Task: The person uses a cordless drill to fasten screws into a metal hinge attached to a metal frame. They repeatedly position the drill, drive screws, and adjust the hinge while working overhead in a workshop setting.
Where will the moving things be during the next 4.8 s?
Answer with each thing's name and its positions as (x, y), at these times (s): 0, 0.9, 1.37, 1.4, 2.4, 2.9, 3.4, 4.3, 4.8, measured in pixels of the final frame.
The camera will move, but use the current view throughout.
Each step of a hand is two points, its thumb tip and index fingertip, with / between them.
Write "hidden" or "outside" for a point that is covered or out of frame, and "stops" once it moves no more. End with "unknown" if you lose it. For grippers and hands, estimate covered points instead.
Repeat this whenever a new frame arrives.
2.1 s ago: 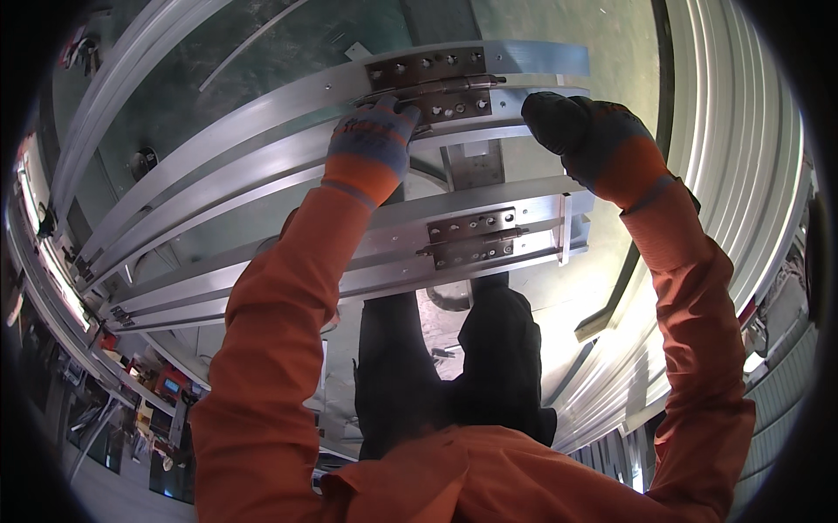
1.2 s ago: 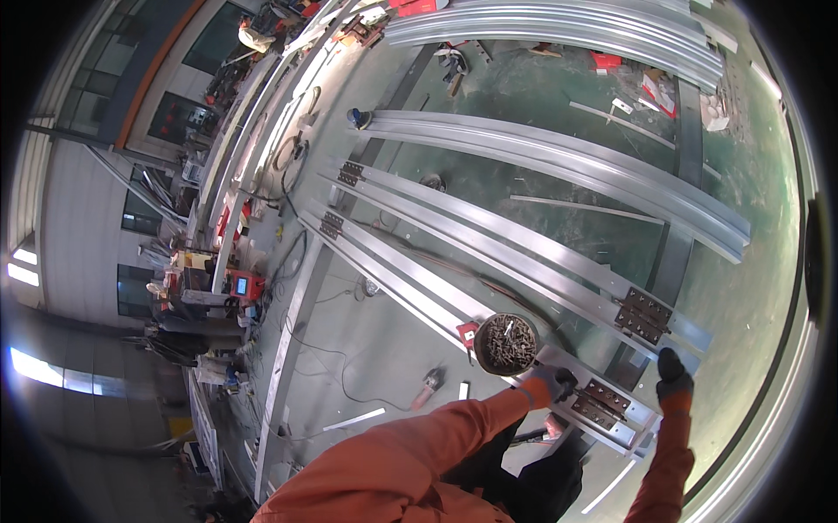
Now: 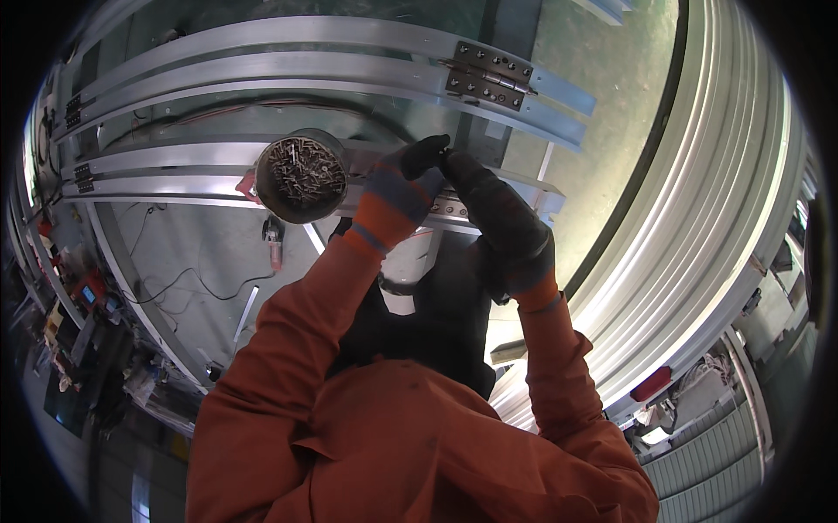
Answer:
black cordless drill: (498, 212) (512, 133) (513, 130) (520, 132) (492, 100) (475, 90) (488, 101) (456, 97) (463, 94)
left hand: (438, 174)/(443, 146) (472, 110)/(467, 94) (475, 107)/(469, 92) (476, 106)/(471, 92) (556, 115)/(541, 110) (539, 121)/(525, 119) (519, 125)/(520, 113) (451, 71)/(437, 72) (453, 80)/(444, 80)
right hand: (487, 232)/(480, 193) (488, 153)/(492, 128) (489, 158)/(496, 135) (491, 158)/(497, 137) (512, 149)/(515, 124) (471, 134)/(471, 110) (489, 158)/(493, 136) (456, 122)/(453, 119) (456, 129)/(450, 129)

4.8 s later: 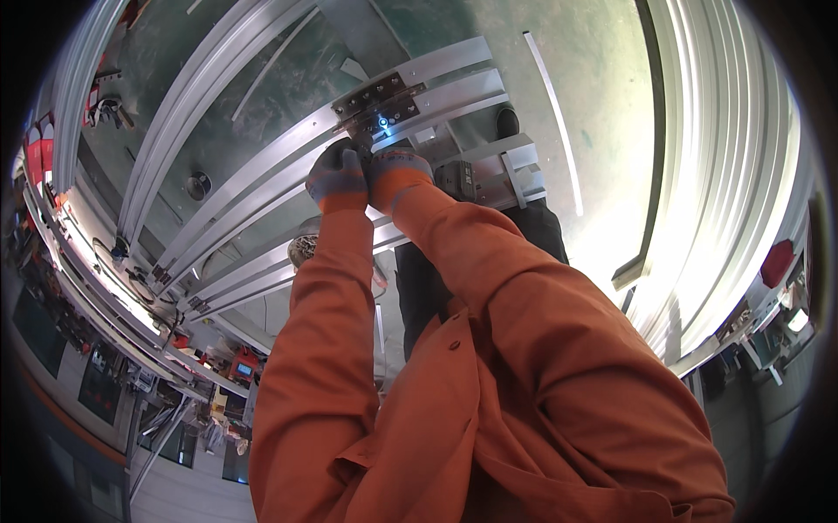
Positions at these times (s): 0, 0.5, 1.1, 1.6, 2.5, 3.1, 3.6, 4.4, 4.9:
left hand: (345, 149)/(347, 144) (349, 149)/(354, 142) (356, 154)/(362, 145) (354, 149)/(359, 141) (355, 149)/(360, 142) (349, 151)/(356, 141) (355, 143)/(355, 140) (352, 146)/(355, 140) (358, 139)/(360, 136)
right hand: (370, 182)/(376, 175) (371, 183)/(380, 174) (379, 186)/(386, 177) (377, 181)/(385, 173) (380, 180)/(386, 170) (374, 179)/(382, 170) (374, 173)/(381, 161) (372, 175)/(378, 161) (387, 174)/(391, 161)

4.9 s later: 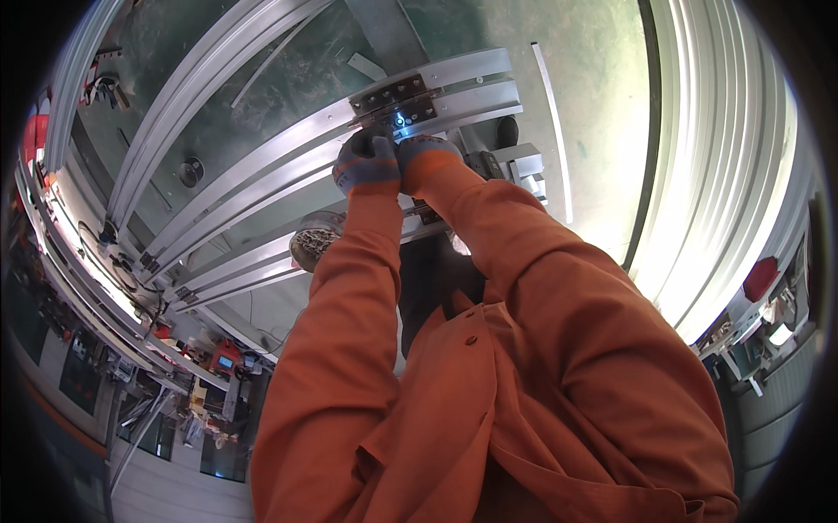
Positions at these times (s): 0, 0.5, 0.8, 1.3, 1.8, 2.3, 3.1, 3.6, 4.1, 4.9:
black cordless drill: (386, 136) (385, 135) (385, 136) (385, 135) (390, 140) (401, 124) (392, 134) (447, 141) (459, 153) (453, 149)
left hand: (376, 137)/(376, 134) (371, 134)/(375, 133) (374, 135)/(378, 133) (372, 138)/(378, 134) (380, 143)/(387, 136) (384, 110)/(384, 116) (414, 146)/(400, 141) (431, 170)/(419, 158) (437, 171)/(426, 158) (433, 158)/(423, 142)
right hand: (402, 174)/(405, 162) (400, 170)/(401, 161) (401, 170)/(404, 163) (400, 172)/(404, 164) (408, 176)/(411, 166) (413, 152)/(419, 141) (446, 163)/(449, 154) (465, 173)/(469, 163) (472, 175)/(475, 161) (472, 177)/(471, 156)

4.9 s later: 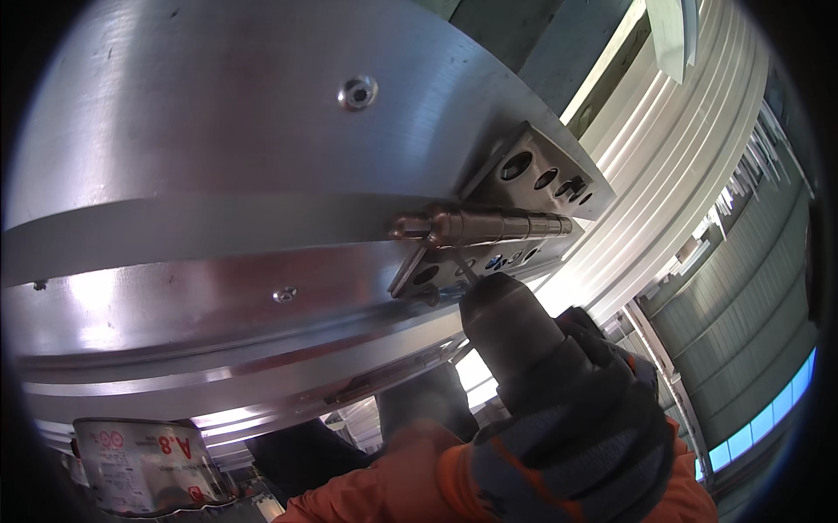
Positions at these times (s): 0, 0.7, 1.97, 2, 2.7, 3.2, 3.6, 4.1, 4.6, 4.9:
black cordless drill: (526, 346) (522, 387) (574, 317) (570, 313) (566, 337) (533, 286) (534, 289) (567, 343) (640, 200) (643, 195)
left hand: (615, 435)/(640, 425) (467, 389)/(504, 369) (302, 219)/(308, 161) (302, 218)/(308, 159) (537, 384)/(562, 345) (613, 376)/(630, 353) (608, 375)/(633, 354) (274, 224)/(349, 160) (273, 206)/(329, 153) (287, 213)/(306, 170)
right hand: (554, 408)/(550, 366) (513, 414)/(520, 346) (530, 353)/(549, 307) (528, 356)/(540, 305) (545, 349)/(559, 315) (541, 371)/(547, 340) (541, 361)/(546, 332) (541, 391)/(536, 376) (622, 264)/(620, 232) (630, 257)/(624, 224)

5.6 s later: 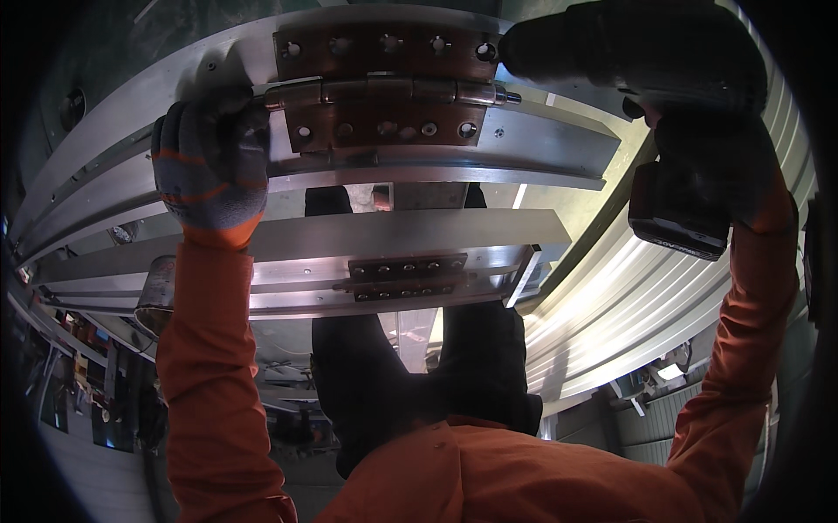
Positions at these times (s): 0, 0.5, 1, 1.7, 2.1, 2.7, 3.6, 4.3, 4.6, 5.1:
black cordless drill: (661, 63) (693, 97) (692, 111) (651, 110) (670, 162) (648, 208) (491, 251) (542, 304) (562, 233) (568, 227)
left hand: (249, 111)/(240, 90) (256, 110)/(245, 98) (249, 109)/(242, 88) (254, 108)/(243, 92) (250, 109)/(232, 91) (250, 113)/(240, 88) (261, 111)/(260, 93) (248, 119)/(250, 83) stops
right hand: (682, 146)/(654, 95) (677, 148)/(648, 86) (675, 171)/(662, 98) (617, 189)/(597, 127) (615, 207)/(597, 143) (623, 247)/(617, 189) (554, 303)/(541, 248) (533, 331)/(535, 264) (533, 262)/(525, 222) (553, 266)/(544, 203)

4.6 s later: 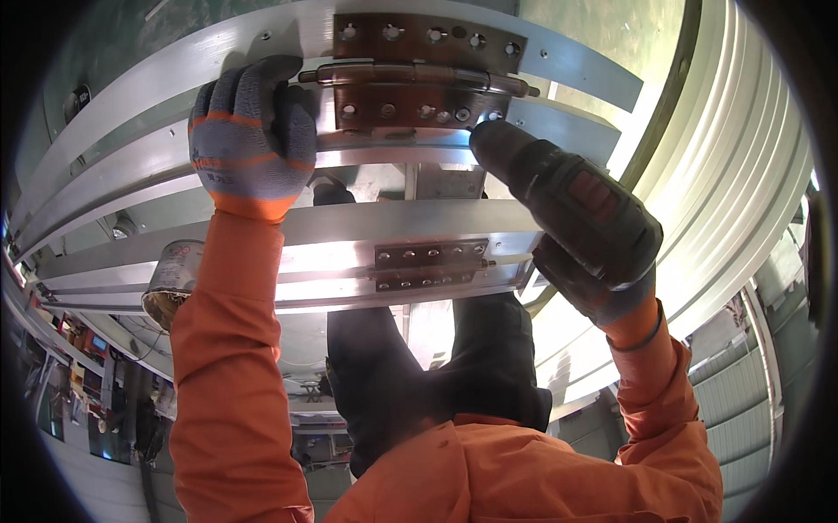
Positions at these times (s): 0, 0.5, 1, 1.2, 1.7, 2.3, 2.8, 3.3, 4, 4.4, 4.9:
black cordless drill: (580, 207) (585, 201) (562, 203) (562, 205) (562, 202) (556, 212) (549, 340) (571, 319) (590, 277) stops
left hand: (286, 95)/(294, 64) (290, 97)/(297, 62) (308, 100)/(305, 67) (301, 100)/(297, 66) (302, 104)/(297, 69) (301, 104)/(300, 68) (296, 119)/(296, 88) (324, 143)/(329, 111) (477, 213)/(486, 162) (486, 214)/(495, 165) (466, 195)/(476, 163)
right hand: (555, 237)/(548, 197) (574, 239)/(562, 180) (559, 242)/(550, 164) (563, 235)/(549, 158) (553, 247)/(547, 200) (569, 235)/(563, 169) (535, 361)/(529, 332) (544, 331)/(547, 310) (541, 324)/(542, 283) (545, 308)/(554, 262) (545, 314)/(547, 278)

